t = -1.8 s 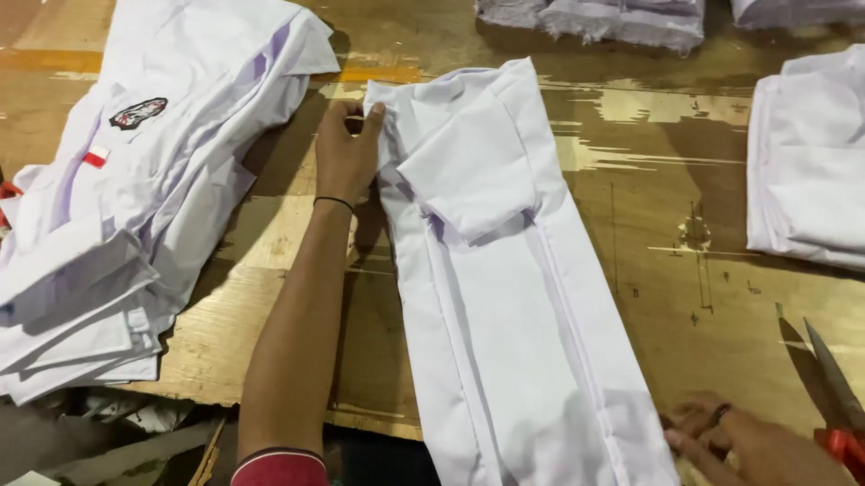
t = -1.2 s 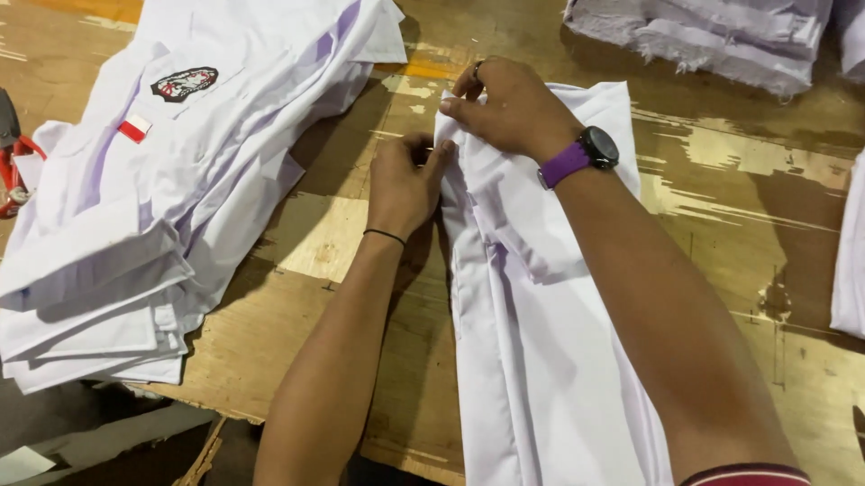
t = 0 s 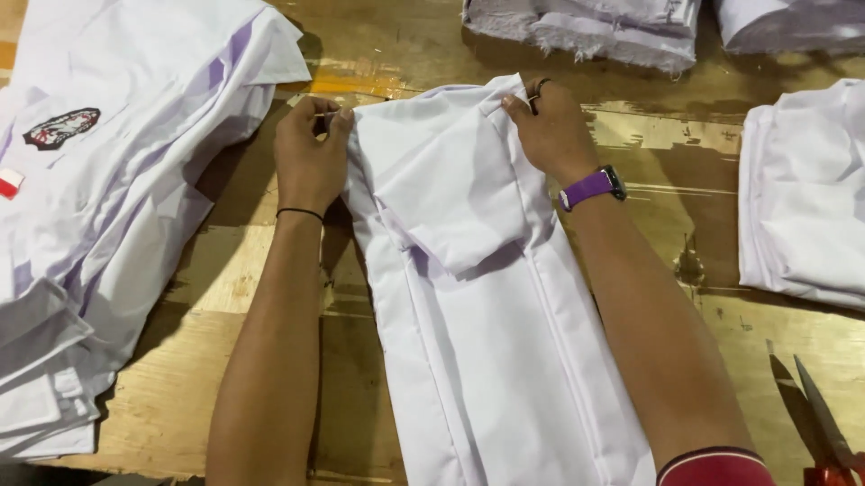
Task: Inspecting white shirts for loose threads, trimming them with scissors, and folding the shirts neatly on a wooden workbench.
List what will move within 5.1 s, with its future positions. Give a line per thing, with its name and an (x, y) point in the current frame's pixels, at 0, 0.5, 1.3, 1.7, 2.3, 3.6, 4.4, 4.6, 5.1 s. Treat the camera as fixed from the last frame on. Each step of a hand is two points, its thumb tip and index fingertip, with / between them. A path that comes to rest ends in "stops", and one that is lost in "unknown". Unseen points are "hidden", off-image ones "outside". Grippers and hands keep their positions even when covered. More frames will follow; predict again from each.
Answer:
white collared uniform shirt: (478, 290) (472, 284) (472, 283) (473, 278) (476, 272) stops
left hand: (346, 109)/(343, 121) (342, 100)/(340, 109) (483, 109)/(460, 118) (386, 106)/(386, 109) (358, 101)/(337, 108) (466, 141)/(432, 130) (399, 94)/(403, 96) (390, 94)/(399, 96) (331, 92)/(356, 91)
right hand: (509, 95)/(511, 107) (511, 87)/(499, 82) (519, 65)/(539, 95) (515, 71)/(526, 78) (516, 70)/(539, 67) (515, 91)/(518, 93) (498, 89)/(500, 89) (503, 73)/(509, 84) (497, 71)/(487, 66)

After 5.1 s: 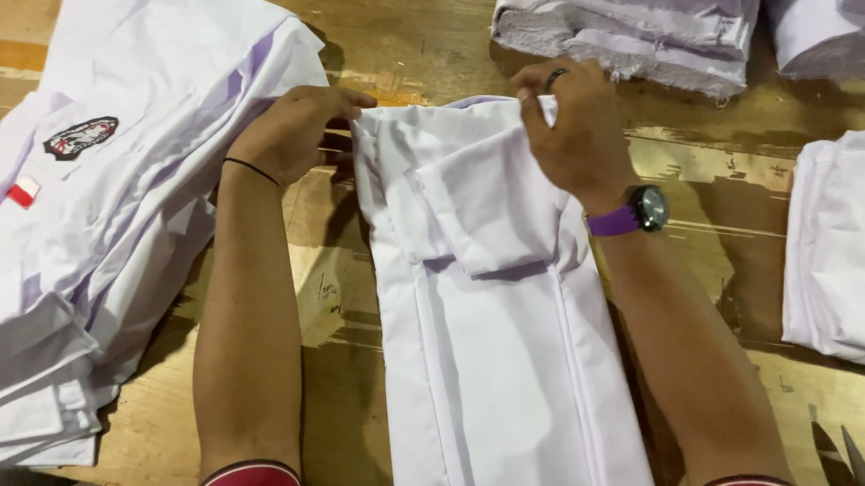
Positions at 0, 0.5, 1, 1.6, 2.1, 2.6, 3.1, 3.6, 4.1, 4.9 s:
white collared uniform shirt: (493, 297) (495, 299) (496, 300) (494, 293) (491, 294) (490, 302) (486, 316) (506, 353) (505, 357) (507, 368)
left hand: (349, 108)/(375, 106) (383, 117)/(374, 121) (492, 160)/(457, 136) (458, 148)/(458, 144) (439, 156)/(445, 135) (482, 162)/(485, 127) (584, 179)/(580, 119) outside outside outside
right hand: (525, 93)/(515, 87) (470, 141)/(461, 138) (589, 95)/(554, 91) (580, 86)/(579, 84) (561, 81)/(572, 89) (605, 70)/(615, 78) (548, 327)/(568, 267) outside outside outside

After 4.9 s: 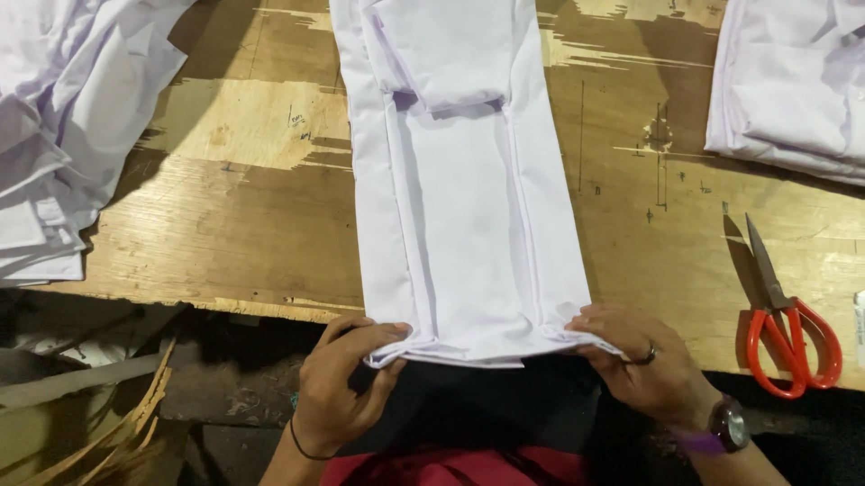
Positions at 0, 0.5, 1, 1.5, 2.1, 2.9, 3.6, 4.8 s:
white collared uniform shirt: (462, 169) (460, 168) (456, 162) (458, 141) (458, 144) (462, 198) (443, 190) (455, 85)
left hand: (403, 355)/(398, 338) (387, 301)/(377, 294) (386, 276)/(372, 273) (384, 277)/(375, 256) (416, 325)/(438, 288) (405, 378)/(417, 366) (353, 338)/(359, 321) outside
right hand: (579, 351)/(580, 326) (562, 283)/(572, 246) (555, 265)/(563, 240) (471, 338)/(470, 293) (453, 350)/(455, 282) (516, 385)/(492, 352) (603, 358)/(584, 326) (548, 2)/outside

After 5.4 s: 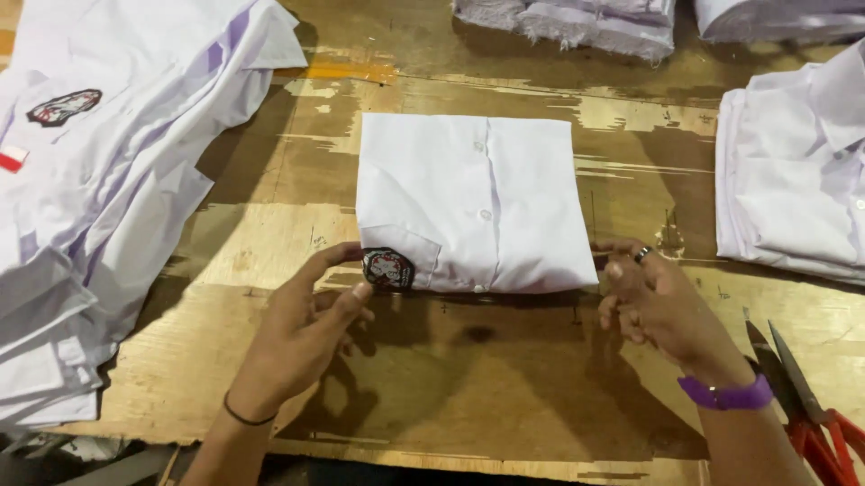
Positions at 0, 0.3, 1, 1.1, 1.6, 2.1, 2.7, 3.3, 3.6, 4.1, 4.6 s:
white collared uniform shirt: (473, 203) (475, 206) (474, 217) (473, 219) (472, 221) (470, 217) stops
left hand: (363, 287)/(358, 248) (380, 275)/(376, 266) (374, 277)/(362, 270) (374, 288)/(364, 289) (383, 292)/(363, 302) (479, 309)/(445, 230) (453, 203)/(426, 143) (457, 204)/(426, 145) (513, 298)/(461, 216) (509, 298)/(458, 219) (372, 178)/(326, 138)
right hand: (618, 269)/(607, 258) (571, 282)/(567, 282) (583, 281)/(581, 276) (580, 285)/(592, 265) (578, 289)/(597, 270) (449, 257)/(457, 198) (459, 188)/(472, 137) (456, 192)/(469, 139) (449, 182)/(449, 133) (446, 192)/(446, 144) (431, 150)/(436, 149)

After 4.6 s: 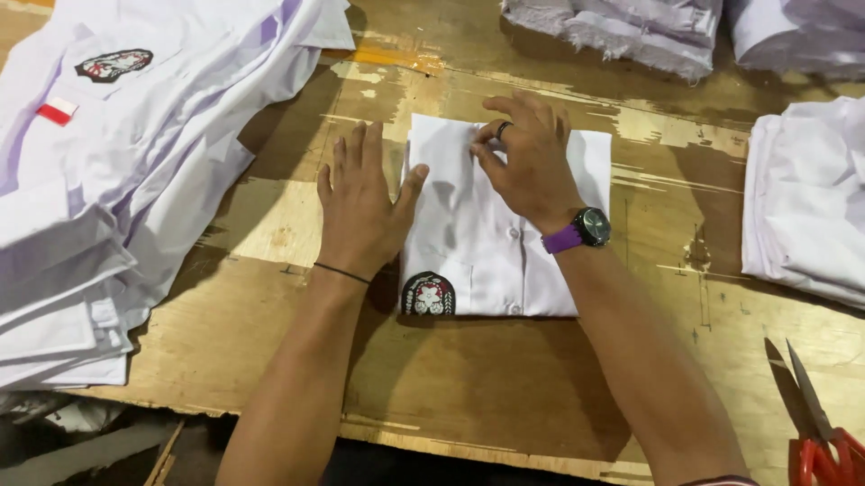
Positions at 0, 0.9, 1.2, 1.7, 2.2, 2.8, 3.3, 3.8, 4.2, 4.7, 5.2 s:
white collared uniform shirt: (503, 220) (504, 216) (508, 215) (540, 175) (537, 252) (534, 270) (528, 266) stops
left hand: (420, 169)/(375, 126) (434, 137)/(412, 145) (436, 134)/(417, 130) (476, 106)/(443, 79) (438, 312)/(477, 293) (505, 372)/(502, 303) (479, 262)/(480, 231) (518, 319)/(530, 284) (512, 297)/(515, 269) (468, 220)/(445, 169) (544, 342)/(527, 268)
right hand: (476, 147)/(480, 147) (600, 167)/(599, 193) (595, 164)/(606, 178) (641, 132)/(636, 142) (620, 323)/(625, 304) (587, 355)/(591, 299) (571, 290)/(569, 273) (548, 318)/(541, 299) (540, 316)/(537, 304) (525, 310)/(516, 297) (543, 247)/(525, 253)

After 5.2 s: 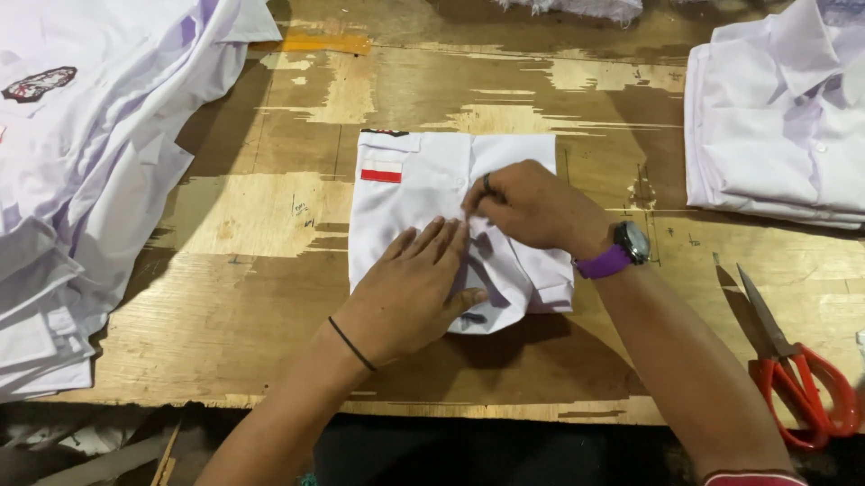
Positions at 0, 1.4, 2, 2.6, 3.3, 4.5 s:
white collared uniform shirt: (459, 225) (467, 235) (490, 289) (489, 297) (481, 303) (481, 304)
left hand: (483, 292)/(465, 226) (390, 176)/(357, 127) (416, 313)/(386, 246) (421, 249)/(421, 178) (500, 358)/(476, 284) (510, 375)/(486, 312)
right hand: (481, 203)/(467, 214) (541, 168)/(549, 157) (550, 379)/(555, 365) (586, 299)/(590, 266) (504, 284)/(510, 282) (472, 272)/(480, 254)

